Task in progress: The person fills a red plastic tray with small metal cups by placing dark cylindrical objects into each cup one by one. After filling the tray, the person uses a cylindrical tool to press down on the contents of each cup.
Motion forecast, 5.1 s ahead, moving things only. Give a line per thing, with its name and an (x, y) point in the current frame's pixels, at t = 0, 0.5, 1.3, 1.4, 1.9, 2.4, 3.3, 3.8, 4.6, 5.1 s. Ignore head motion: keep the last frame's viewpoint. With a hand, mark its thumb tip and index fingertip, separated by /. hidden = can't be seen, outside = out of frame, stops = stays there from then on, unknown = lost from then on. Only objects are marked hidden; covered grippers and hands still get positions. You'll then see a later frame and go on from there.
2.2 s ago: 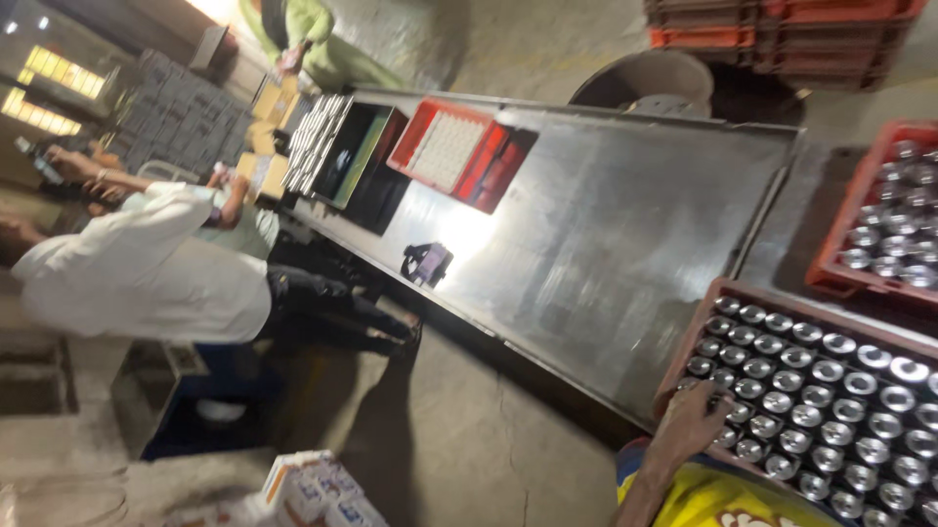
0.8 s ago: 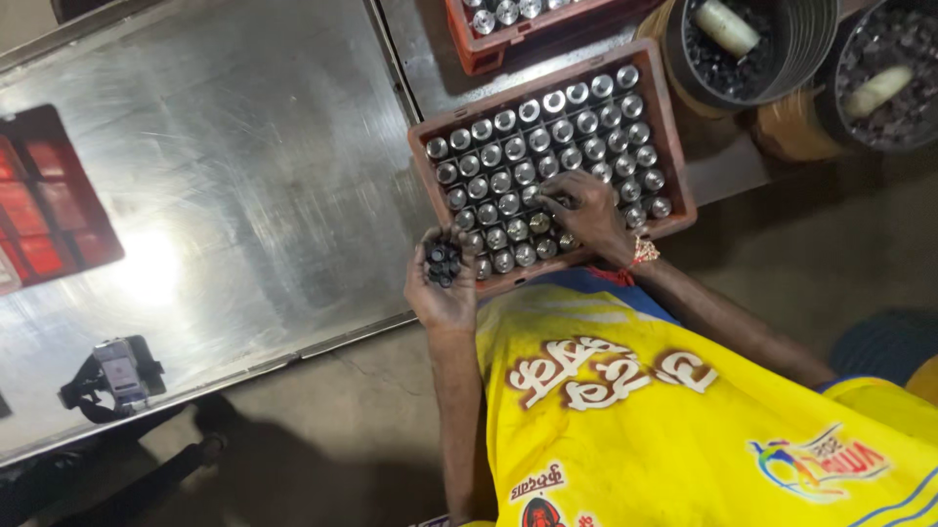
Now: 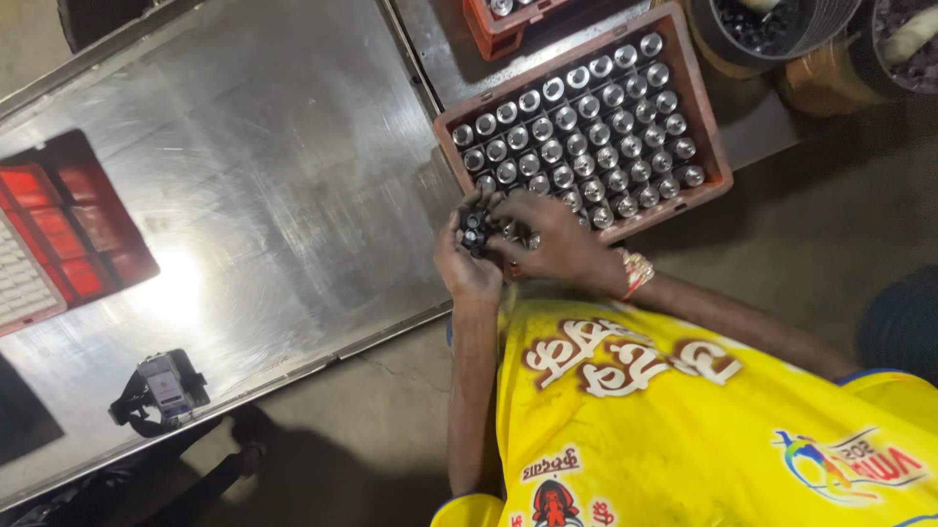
handful of small dark cylindrical pieces: (472, 230) (479, 226) (472, 226) (473, 226) (487, 238) (495, 222) (502, 234) stops
left hand: (451, 216)/(473, 194) (458, 214)/(479, 192) (452, 210)/(472, 196) (453, 210)/(473, 195) (473, 213)/(491, 193) (477, 209)/(502, 191) (485, 212)/(508, 190) (487, 207)/(515, 188) (491, 204)/(520, 185) (486, 207)/(516, 192)
right hand: (504, 239)/(502, 218) (504, 242)/(498, 223) (589, 181)/(585, 170) (589, 177)/(581, 165) (496, 220)/(489, 202) (604, 159)/(616, 150) (531, 225)/(518, 209) (627, 151)/(635, 146) (535, 238)/(533, 220) (649, 147)/(657, 136)

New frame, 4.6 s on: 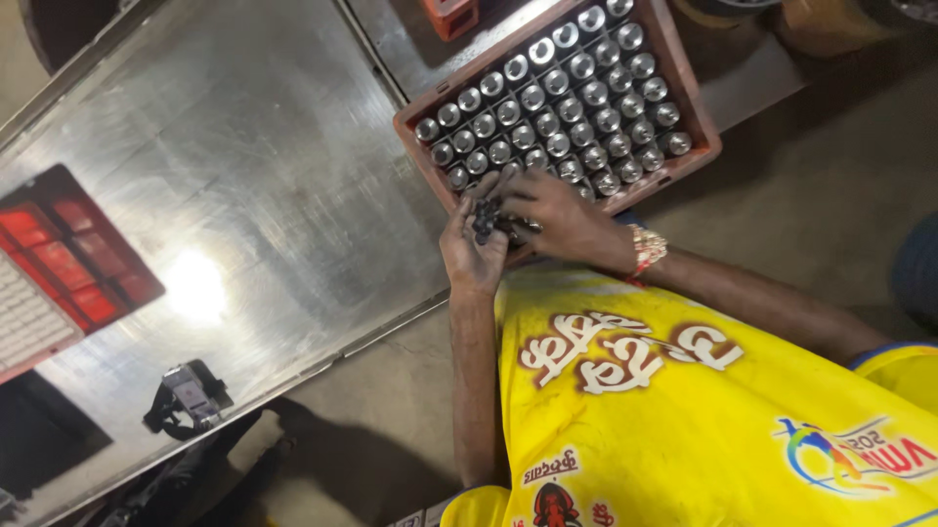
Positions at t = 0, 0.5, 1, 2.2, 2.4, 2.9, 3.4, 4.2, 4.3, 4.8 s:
handful of small dark cylindrical pieces: (485, 218) (480, 222) (477, 218) (503, 207) (500, 212) (509, 211) (508, 206) (519, 211) stops
left hand: (466, 198)/(494, 173) (461, 201)/(490, 181) (458, 201)/(487, 179) (484, 184)/(513, 163) (478, 192)/(506, 172) (484, 189)/(514, 167) (493, 184)/(524, 169) (500, 188)/(532, 170) (505, 186)/(534, 171) (508, 185)/(542, 169)
right hand: (511, 231)/(506, 213) (629, 116)/(636, 103) (625, 121)/(622, 108) (655, 100)/(661, 88) (664, 111)/(665, 98) (580, 173)/(575, 157) (630, 154)/(631, 139) (585, 179)/(583, 163) (556, 214)/(545, 193) (638, 139)/(649, 130)

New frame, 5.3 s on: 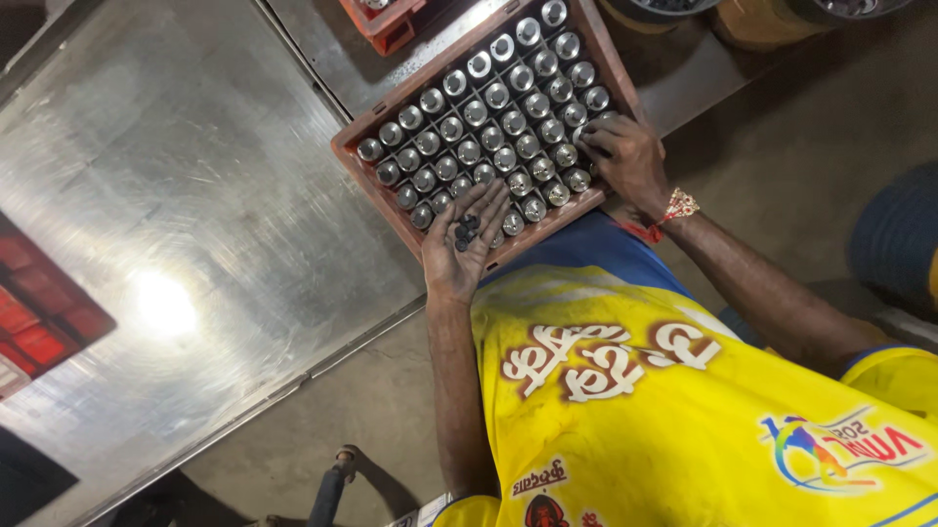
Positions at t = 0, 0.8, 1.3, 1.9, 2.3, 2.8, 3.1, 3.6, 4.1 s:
handful of small dark cylindrical pieces: (466, 230) (468, 235) (453, 222) (466, 232) (452, 238) (440, 230) (442, 226) (458, 227) (455, 233)
left hand: (450, 204)/(485, 187) (451, 206)/(483, 187) (437, 205)/(460, 191) (447, 206)/(477, 185) (438, 220)/(464, 203) (424, 211)/(451, 196) (428, 206)/(455, 193) (445, 204)/(473, 192) (442, 209)/(476, 189)
right hand: (584, 147)/(589, 139) (495, 252)/(488, 237) (575, 176)/(571, 161) (495, 227)/(488, 210) (544, 166)/(544, 155) (552, 168)/(548, 159) (560, 169)/(553, 156) (502, 179)/(500, 167) (521, 184)/(516, 174)

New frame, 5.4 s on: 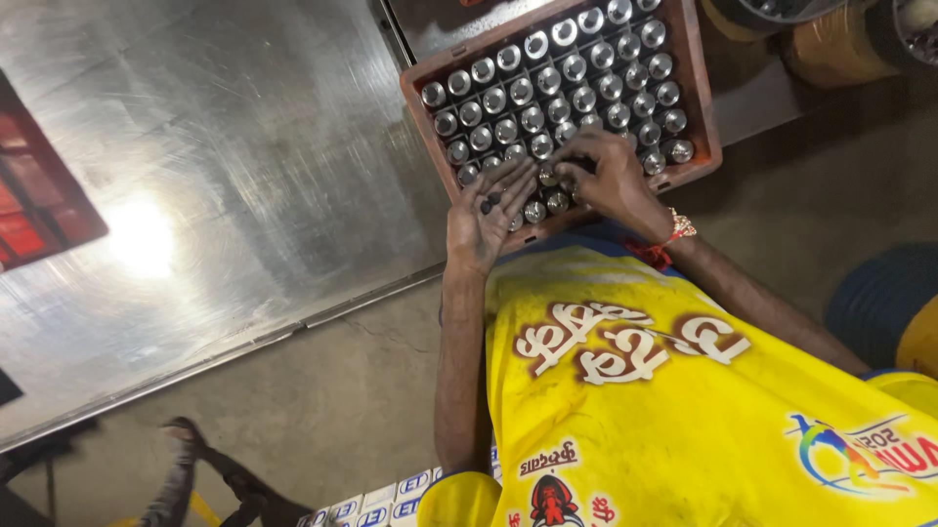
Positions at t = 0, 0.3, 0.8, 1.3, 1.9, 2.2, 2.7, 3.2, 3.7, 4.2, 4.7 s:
handful of small dark cylindrical pieces: (491, 202) (477, 197) (464, 201) (451, 205) (443, 210) (455, 205) hidden hidden hidden hidden hidden
left hand: (480, 174)/(516, 164) (466, 171)/(498, 159) (467, 176)/(494, 162) (430, 193)/(450, 183) (425, 198)/(445, 191) (436, 192)/(460, 179) (433, 195)/(461, 176) (405, 196)/(423, 184) (415, 189)/(431, 184) (430, 174)/(443, 167) (448, 172)/(462, 165)
right hand: (557, 173)/(554, 163) (563, 180)/(548, 147) (508, 194)/(504, 180) (537, 179)/(534, 168) (550, 198)/(539, 190) (525, 191)/(519, 179) (511, 189)/(496, 170) (495, 186)/(485, 185) outside outside outside

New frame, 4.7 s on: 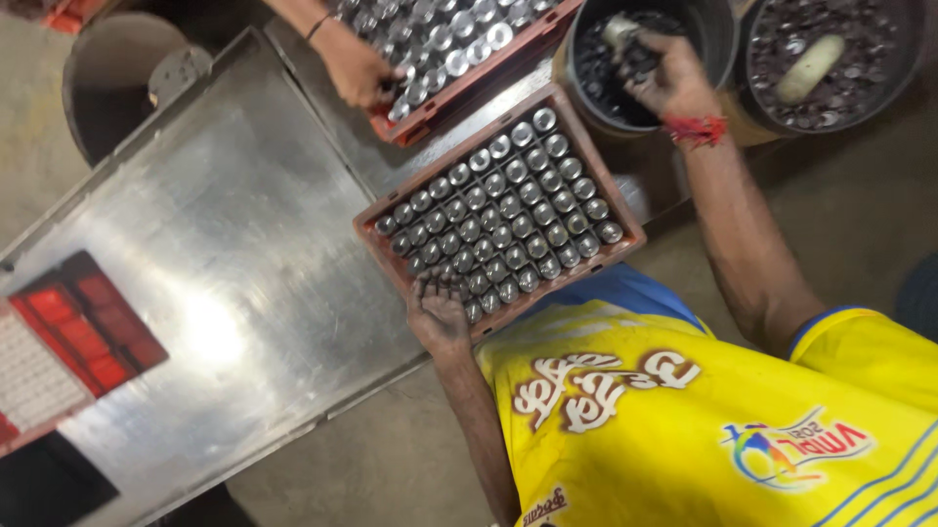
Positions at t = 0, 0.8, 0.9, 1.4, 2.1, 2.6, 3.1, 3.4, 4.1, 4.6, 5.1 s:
handful of small dark cylindrical pieces: (638, 62) (435, 292) (415, 315) (392, 324) (403, 328) (415, 331) (418, 334) (414, 338) (421, 325) (433, 319) (434, 323)
left hand: (412, 280)/(424, 272) (403, 295)/(418, 274) (392, 311)/(402, 294) (372, 318)/(379, 307) (385, 322)/(397, 298) (393, 323)/(405, 306) (396, 328)/(411, 314) (394, 329)/(408, 316) (404, 312)/(420, 306) (416, 304)/(433, 297) (417, 306)/(437, 288)
right hand: (630, 3)/(608, 9) (416, 336)/(408, 328) (431, 319)/(424, 308) (477, 311)/(461, 301) (422, 348)/(412, 337) (440, 344)/(429, 334) (473, 309)/(450, 294) (468, 316)/(453, 301) (521, 337)/(532, 303) (531, 317)/(528, 297) (437, 342)/(430, 326)

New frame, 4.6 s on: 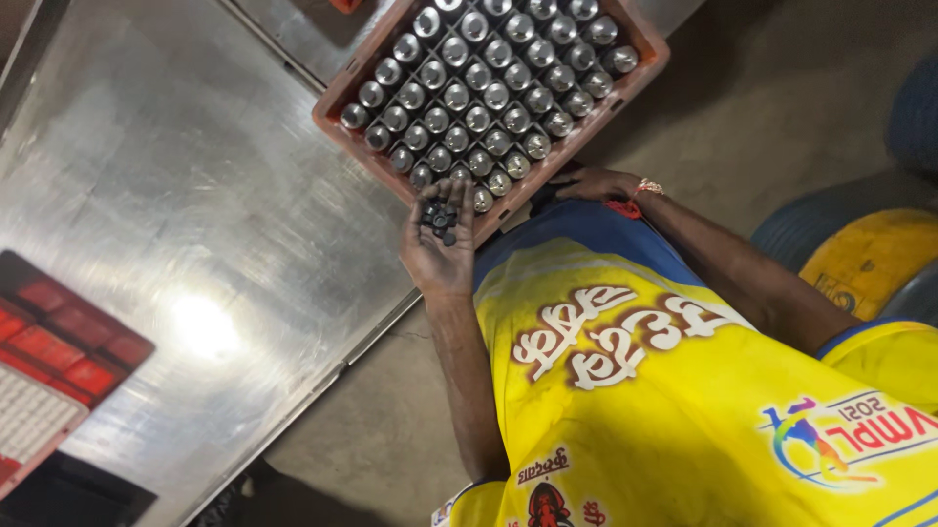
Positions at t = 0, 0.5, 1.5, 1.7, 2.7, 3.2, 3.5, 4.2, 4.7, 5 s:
handful of small dark cylindrical pieces: (438, 218) (440, 224) (417, 226) (420, 226) (407, 216) (422, 208) stops
left hand: (414, 206)/(431, 192) (415, 210)/(434, 182) (388, 218)/(405, 185) (396, 214)/(411, 181) (383, 210)/(404, 186) (400, 201)/(413, 181) (403, 202)/(415, 182) (404, 200)/(423, 178) (407, 198)/(428, 174) (406, 202)/(425, 183)
right hand: (542, 201)/(532, 183) (452, 234)/(440, 216) (447, 224)/(440, 207) (437, 238)/(425, 226) (513, 184)/(503, 156) (449, 201)/(436, 182) (432, 213)/(414, 202) (529, 145)/(522, 123) (445, 239)/(430, 227) (541, 144)/(543, 134)

